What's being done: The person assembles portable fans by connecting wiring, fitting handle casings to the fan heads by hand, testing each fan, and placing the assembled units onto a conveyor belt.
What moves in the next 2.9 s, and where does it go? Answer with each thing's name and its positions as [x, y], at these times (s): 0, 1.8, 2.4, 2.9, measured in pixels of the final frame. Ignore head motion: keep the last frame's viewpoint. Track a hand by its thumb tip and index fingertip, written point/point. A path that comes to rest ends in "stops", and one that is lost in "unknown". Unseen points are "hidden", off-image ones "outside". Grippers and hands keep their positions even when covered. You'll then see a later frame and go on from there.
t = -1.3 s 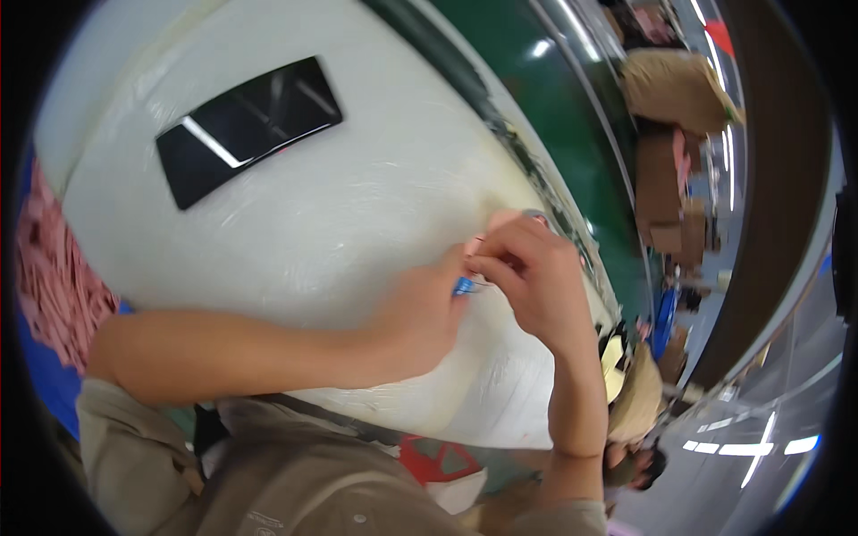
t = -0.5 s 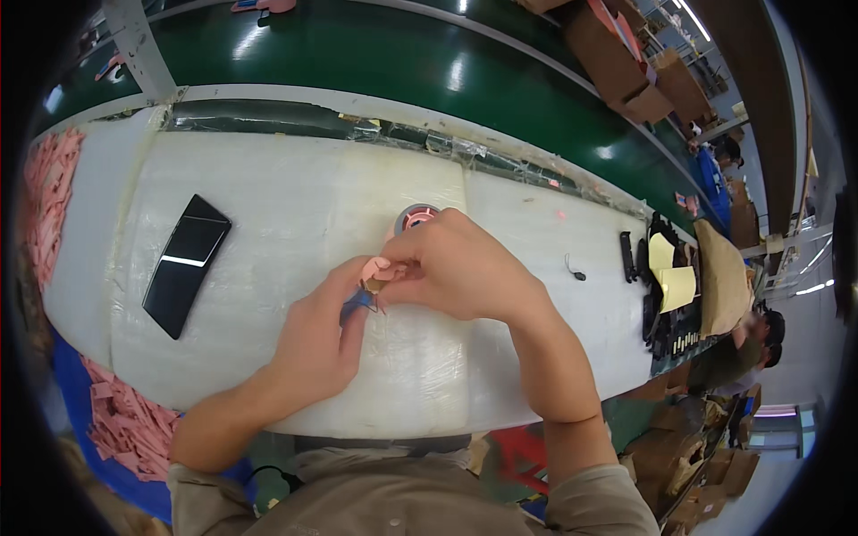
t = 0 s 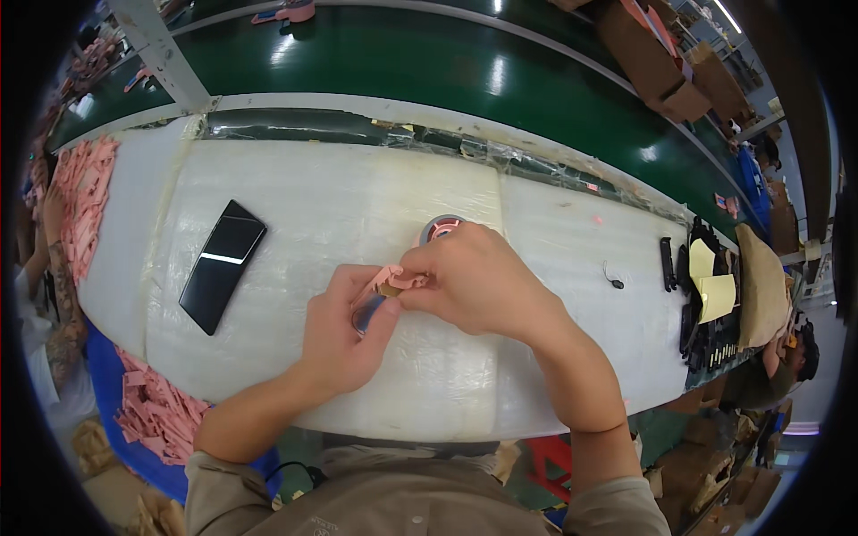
pink portable fan with wired handle: [404, 268] [409, 274] [391, 270] [449, 103]
left hand: [393, 303]/[384, 273] [376, 290]/[376, 286] [350, 313]/[343, 238] [361, 252]/[358, 209]
right hand: [404, 297]/[413, 281] [480, 222]/[484, 224] [433, 416]/[421, 393] [422, 262]/[430, 211]

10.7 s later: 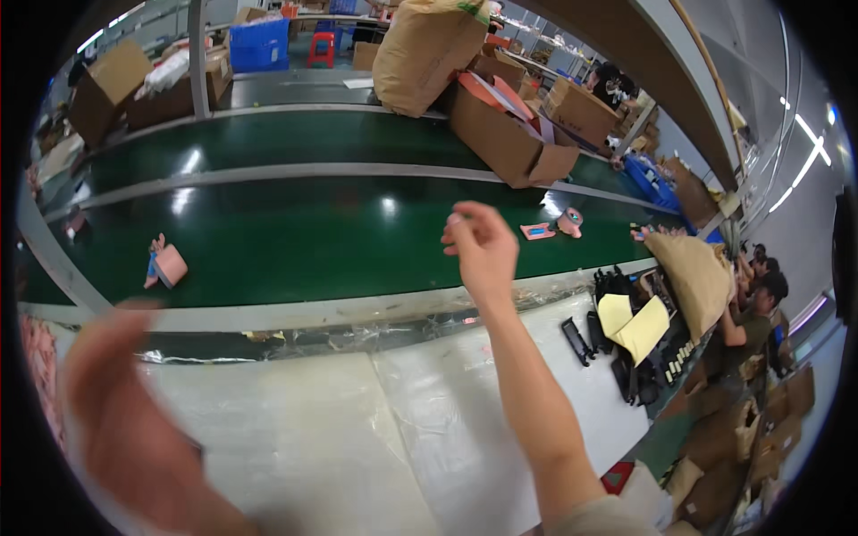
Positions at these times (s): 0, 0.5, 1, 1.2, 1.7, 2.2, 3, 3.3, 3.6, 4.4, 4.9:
pink portable fan with wired handle: [556, 226] [563, 230] [513, 236] [448, 266] [329, 405] [320, 463] [340, 446] [340, 443] [348, 435] stops
left hand: [136, 425]/[125, 324] [415, 342]/[406, 325] [400, 329]/[398, 320] [376, 332]/[387, 329] [358, 430]/[369, 429] [352, 503]/[356, 481] [333, 485]/[321, 450] [337, 490]/[318, 452] [344, 489]/[326, 451] stops
right hand: [453, 216]/[453, 209] [521, 233]/[530, 233] [470, 242]/[475, 243] [427, 289]/[435, 292] [368, 506]/[358, 496] [300, 426]/[281, 373] [331, 446]/[308, 439] [336, 471]/[317, 469] [343, 472]/[321, 467] [341, 476]/[317, 471] [335, 477]/[312, 474]

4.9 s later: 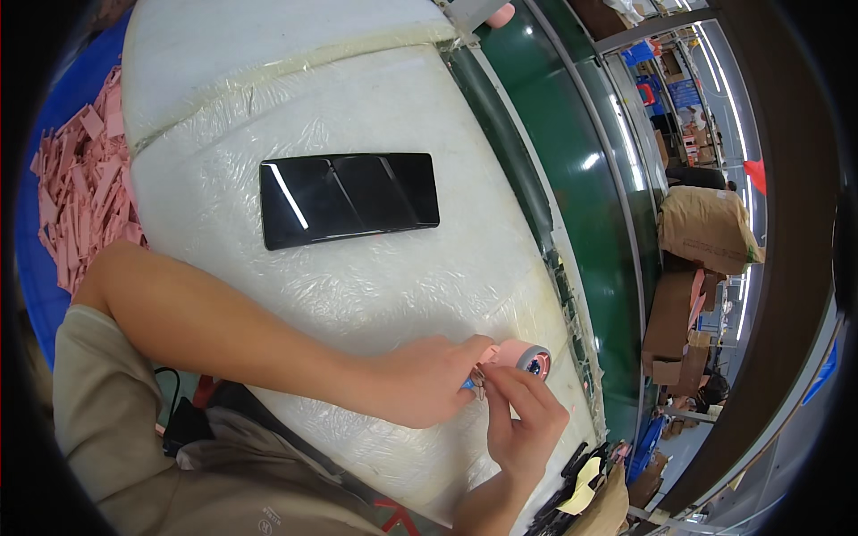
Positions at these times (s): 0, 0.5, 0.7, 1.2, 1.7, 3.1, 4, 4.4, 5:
pink portable fan with wired handle: [505, 360] [505, 361] [504, 361] [504, 360] [509, 357] [489, 352] [474, 347] [481, 354] [473, 352]
left hand: [467, 393]/[487, 354] [465, 393]/[485, 357] [465, 394]/[482, 356] [467, 391]/[473, 356] [466, 392]/[478, 356] [449, 340]/[456, 322] [449, 328]/[463, 291] [460, 335]/[451, 328] [438, 329]/[430, 319]
right hand: [491, 383]/[489, 365] [484, 379]/[490, 369] [484, 378]/[491, 371] [486, 377]/[491, 369] [485, 374]/[493, 366] [501, 364]/[529, 342] [501, 360]/[511, 343] stops

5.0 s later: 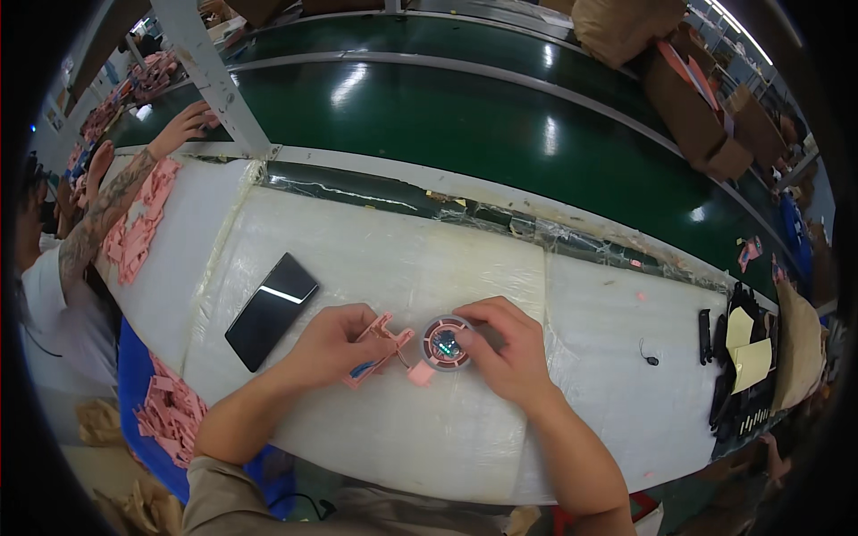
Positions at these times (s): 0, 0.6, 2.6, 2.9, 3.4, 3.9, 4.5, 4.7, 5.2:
pink portable fan with wired handle: [417, 347] [393, 345] [523, 92] stops
pink portable fan with wired handle: [749, 251] [749, 251] [735, 242] [720, 234] [684, 214] [672, 363] [412, 357] [414, 349] [438, 328]
left hand: [390, 347]/[384, 343] [382, 346]/[371, 341] [386, 315]/[373, 296] [383, 309]/[369, 293] [406, 297]/[402, 275] [532, 311]/[530, 245] [391, 360]/[397, 328] [389, 343]/[406, 329] [409, 322]/[431, 336]
right hand: [458, 334]/[458, 315] [444, 335]/[447, 314] [714, 248]/[729, 260] [687, 232]/[699, 239] [618, 187]/[611, 205] [540, 264]/[537, 273] [447, 383]/[436, 358] [439, 362]/[423, 343] [457, 332]/[443, 322]

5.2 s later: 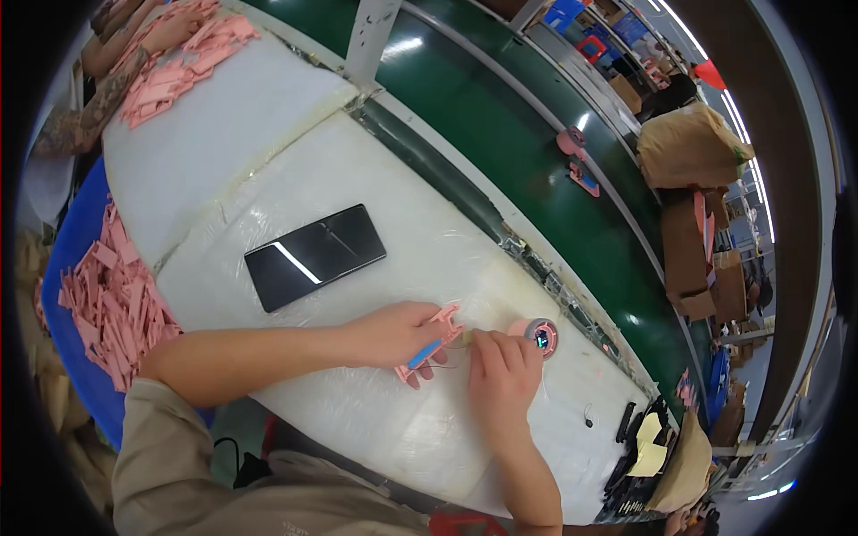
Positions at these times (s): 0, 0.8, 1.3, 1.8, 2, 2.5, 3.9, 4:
pink portable fan with wired handle: [485, 340] [480, 332] [480, 334] [479, 334] [477, 334] [475, 331] [466, 354] [466, 353]
left hand: [448, 322]/[450, 339] [464, 319]/[454, 359] [461, 319]/[449, 363] [465, 328]/[453, 360] [457, 320]/[448, 359] [457, 321]/[449, 358] [450, 367]/[441, 367] [450, 370]/[441, 369]
right hand: [478, 345]/[477, 334] [481, 348]/[478, 333] [477, 349]/[477, 337] [465, 349]/[464, 338] [467, 343]/[466, 335] [463, 341]/[464, 335] [458, 372]/[467, 363] [458, 373]/[468, 363]

